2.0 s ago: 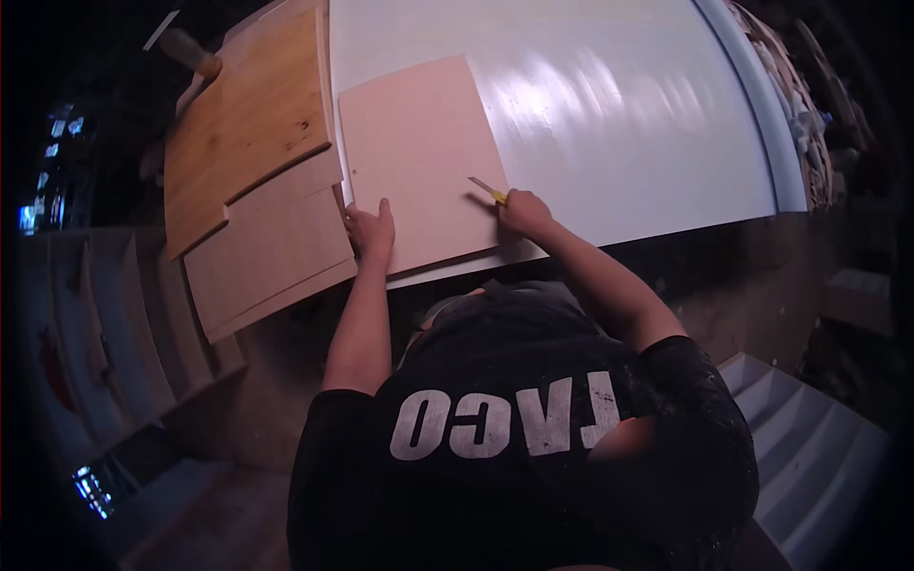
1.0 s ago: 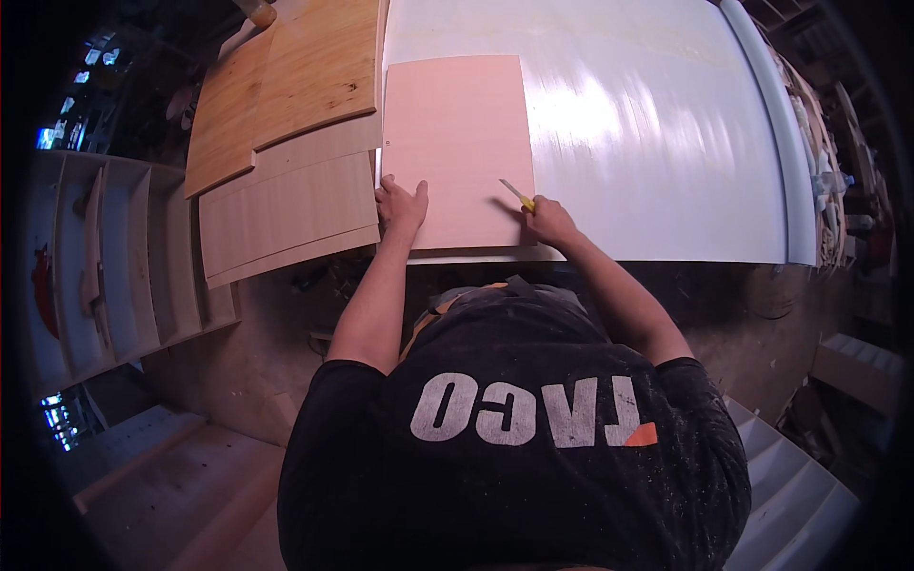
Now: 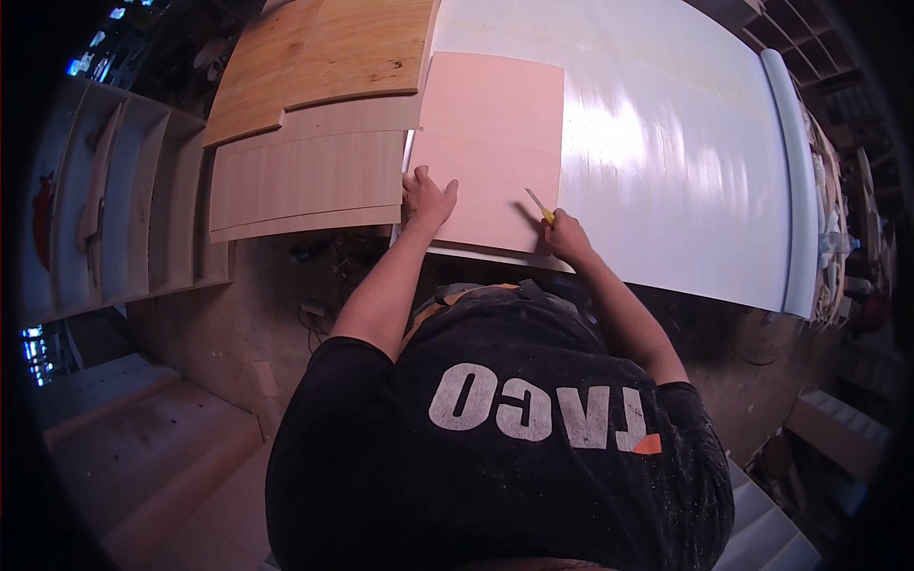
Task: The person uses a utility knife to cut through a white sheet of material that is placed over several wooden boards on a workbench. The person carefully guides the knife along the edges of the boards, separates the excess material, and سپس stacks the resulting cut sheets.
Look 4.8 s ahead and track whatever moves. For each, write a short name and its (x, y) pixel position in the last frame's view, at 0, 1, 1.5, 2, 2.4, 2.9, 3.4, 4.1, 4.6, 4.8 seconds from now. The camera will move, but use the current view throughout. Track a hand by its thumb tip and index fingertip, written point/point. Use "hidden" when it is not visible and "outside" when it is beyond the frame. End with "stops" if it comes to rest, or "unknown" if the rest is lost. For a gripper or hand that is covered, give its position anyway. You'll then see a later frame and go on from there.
yellow utility knife: (544, 210) (537, 209) (536, 210) (536, 211) (536, 210) (535, 210) (533, 211) (531, 212) (515, 231) (528, 238)
left hand: (454, 185)/(422, 168) (446, 186)/(413, 168) (447, 187)/(415, 168) (449, 186)/(415, 167) (447, 187)/(414, 168) (447, 187)/(412, 166) (447, 186)/(411, 165) (448, 191)/(411, 168) (464, 199)/(440, 166) (493, 196)/(480, 162)

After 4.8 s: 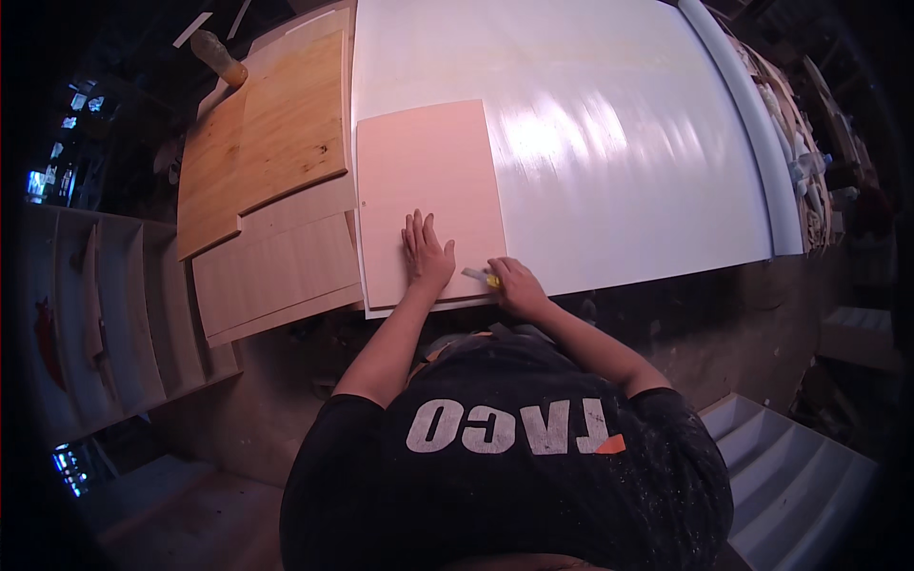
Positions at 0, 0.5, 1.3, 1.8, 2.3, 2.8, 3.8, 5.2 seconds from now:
yellow utility knife: (488, 278) (497, 281) (407, 234) (249, 272) (251, 277) (246, 287) stops
pink-faced plywood board: (293, 117) (293, 117) (293, 117) (296, 117) (312, 120) (351, 177) (502, 98) (568, 185)
left hand: (449, 245)/(428, 217) (438, 229)/(414, 206) (423, 265)/(399, 226) (268, 297)/(234, 276) (274, 299)/(243, 286) (277, 279)/(251, 269) (540, 181)/(582, 206) (537, 212)/(508, 212)
right hand: (500, 287)/(492, 264) (514, 288)/(500, 274) (402, 216)/(396, 226) (355, 157)/(385, 145) (385, 148)/(393, 151) (448, 209)/(448, 197) (602, 74)/(544, 75) (608, 153)/(613, 172)

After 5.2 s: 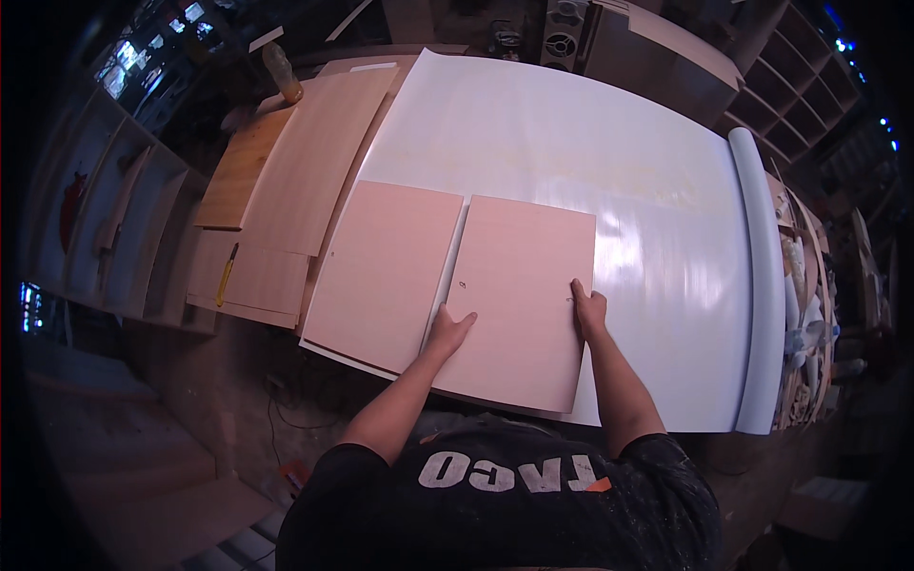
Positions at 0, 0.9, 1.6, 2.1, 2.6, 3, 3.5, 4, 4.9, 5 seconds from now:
left hand: (475, 316)/(453, 307) (471, 317)/(435, 303) (465, 318)/(436, 296) (463, 326)/(434, 302) (460, 326)/(432, 302) (457, 328)/(429, 304) (457, 328)/(429, 303) (462, 331)/(430, 304) (471, 339)/(438, 309) (472, 339)/(440, 309)

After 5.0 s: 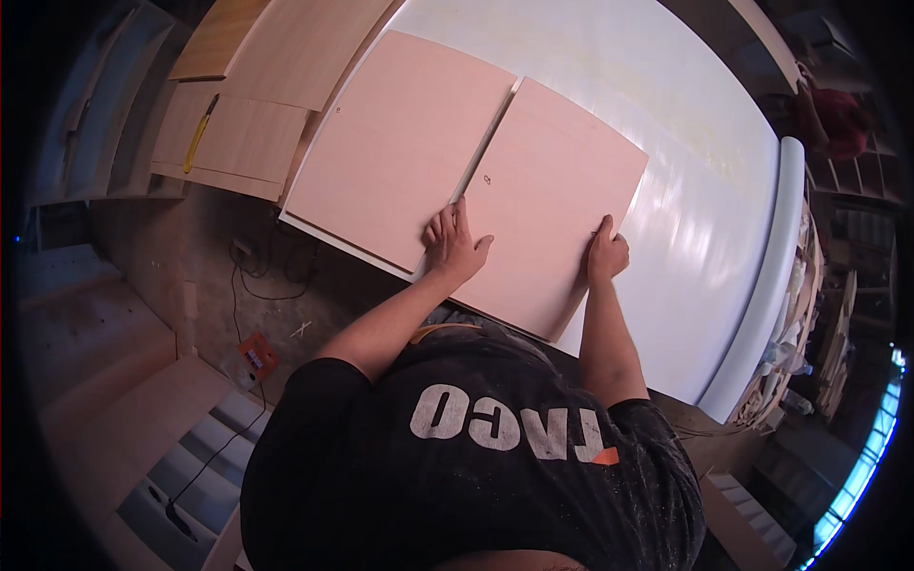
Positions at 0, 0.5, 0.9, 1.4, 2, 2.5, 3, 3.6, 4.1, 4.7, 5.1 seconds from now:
left hand: (487, 240)/(459, 198) (480, 256)/(459, 217) (480, 257)/(463, 219) (479, 257)/(465, 221) (481, 255)/(469, 220) (480, 260)/(477, 235) (480, 261)/(478, 237) (480, 258)/(475, 229) (474, 256)/(470, 226) (341, 287)/(339, 271) (245, 225)/(233, 211)
right hand: (609, 216)/(605, 242) (608, 216)/(605, 244) (608, 217)/(603, 243) (607, 216)/(602, 240) (611, 215)/(604, 238) (604, 222)/(604, 239) (601, 224)/(602, 239) (577, 230)/(612, 217) (536, 272)/(566, 243) (528, 278)/(539, 254) (370, 207)/(381, 191)

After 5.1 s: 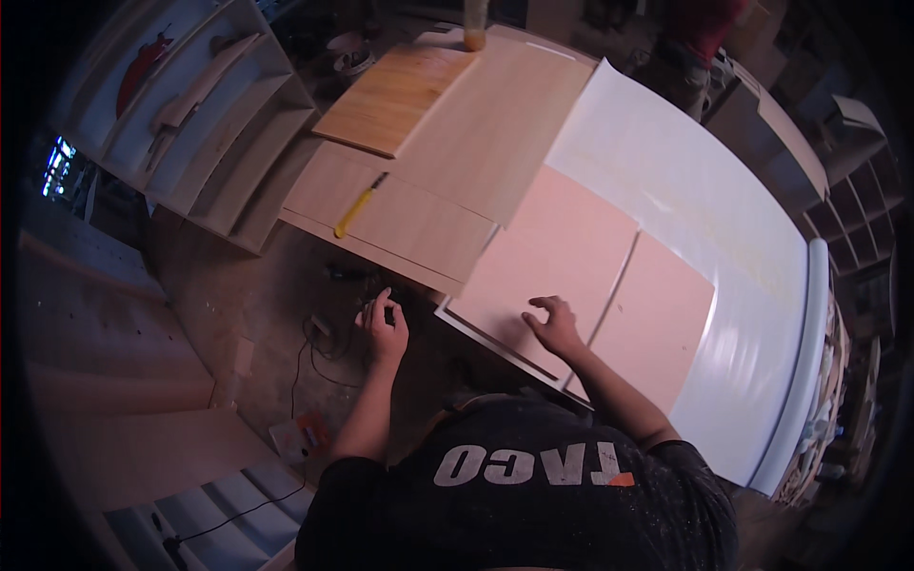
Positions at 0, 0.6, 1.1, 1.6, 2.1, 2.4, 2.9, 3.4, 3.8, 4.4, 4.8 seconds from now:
pink-faced plywood board: (393, 97) (393, 97) (393, 97) (402, 99) (386, 90) (377, 97) (506, 275) (651, 487) (728, 566) (807, 500) (839, 447)
left hand: (396, 308)/(389, 291) (360, 261)/(350, 244) (322, 149)/(306, 148) (343, 129)/(337, 133) (313, 104)/(325, 104) (303, 96)/(320, 94) (313, 195)/(355, 178) (631, 416)/(647, 434) (731, 474)/(762, 421) (784, 495)/(799, 493) (824, 458)/(842, 450)
right hand: (525, 319)/(532, 306) (512, 355)/(519, 350) (512, 363)/(522, 366) (487, 379)/(496, 380) (469, 395)/(477, 397) (474, 415)/(480, 415) (537, 460)/(535, 448) outside/(655, 545) outside (784, 520)/(797, 499) (833, 463)/(841, 455)

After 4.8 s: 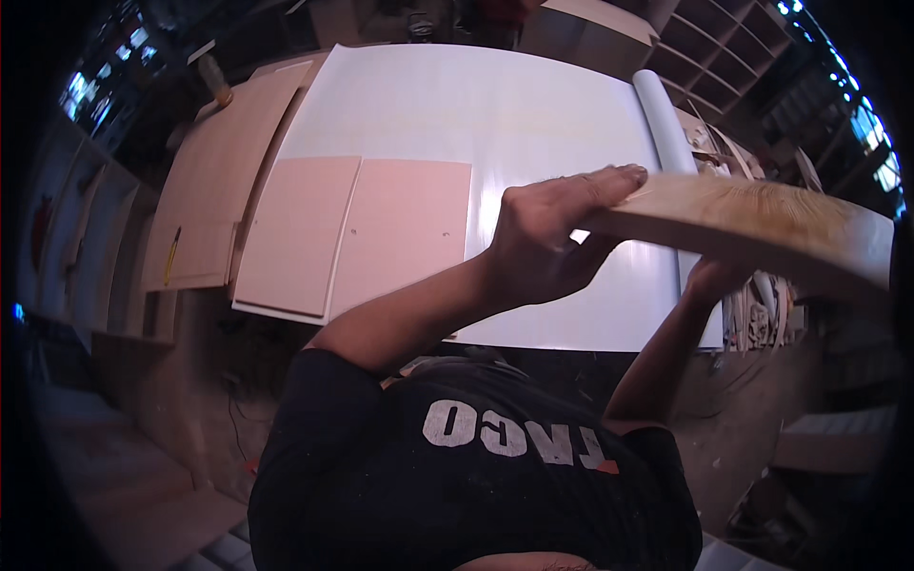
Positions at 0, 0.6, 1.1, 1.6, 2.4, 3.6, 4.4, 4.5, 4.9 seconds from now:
pink-faced plywood board: (743, 221) (558, 190) (527, 249) (528, 251) (523, 254) (520, 254) (520, 252) (518, 254) (528, 256)
left hand: (621, 222)/(636, 180) (491, 249)/(483, 245) (482, 300)/(456, 283) (483, 302)/(452, 280) unknown
right hand: (741, 243)/(754, 227) (618, 236)/(616, 246) (578, 269)/(581, 282) (575, 270)/(577, 282) (573, 269)/(578, 280) (569, 271)/(574, 285) (567, 271)/(573, 286) (566, 271)/(572, 286) (563, 275)/(582, 278)

